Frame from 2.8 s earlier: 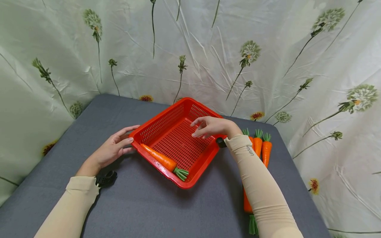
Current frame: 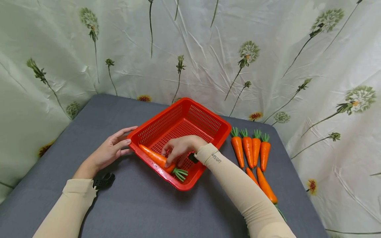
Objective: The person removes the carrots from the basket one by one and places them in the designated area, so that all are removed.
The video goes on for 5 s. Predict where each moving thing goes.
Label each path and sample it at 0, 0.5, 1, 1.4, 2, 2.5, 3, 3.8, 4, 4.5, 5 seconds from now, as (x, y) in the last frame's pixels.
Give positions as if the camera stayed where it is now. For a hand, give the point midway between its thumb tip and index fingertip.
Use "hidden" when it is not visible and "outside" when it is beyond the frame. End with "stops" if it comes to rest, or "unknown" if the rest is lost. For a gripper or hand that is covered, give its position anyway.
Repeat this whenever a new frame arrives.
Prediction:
orange toy carrot with green top: (161, 161) (165, 153) (170, 144) (177, 135) (189, 127) (199, 122) (206, 119) (225, 121) (229, 123) (239, 127) (251, 132)
right hand: (162, 164) (167, 156) (172, 147) (178, 141) (191, 133) (200, 128) (207, 124) (225, 127) (230, 128) (240, 132) (252, 138)

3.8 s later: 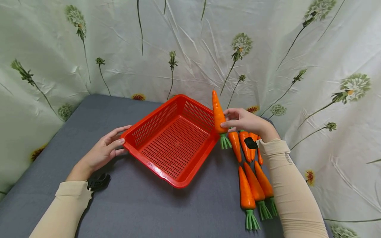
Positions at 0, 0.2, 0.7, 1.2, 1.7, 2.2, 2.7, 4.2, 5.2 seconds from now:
orange toy carrot with green top: (219, 116) (223, 118) (234, 122) (246, 127) (261, 139) (270, 155) (275, 161) (277, 181) (272, 179)
right hand: (220, 122) (225, 124) (235, 127) (248, 133) (263, 144) (272, 160) (277, 166) (280, 187) (276, 182)

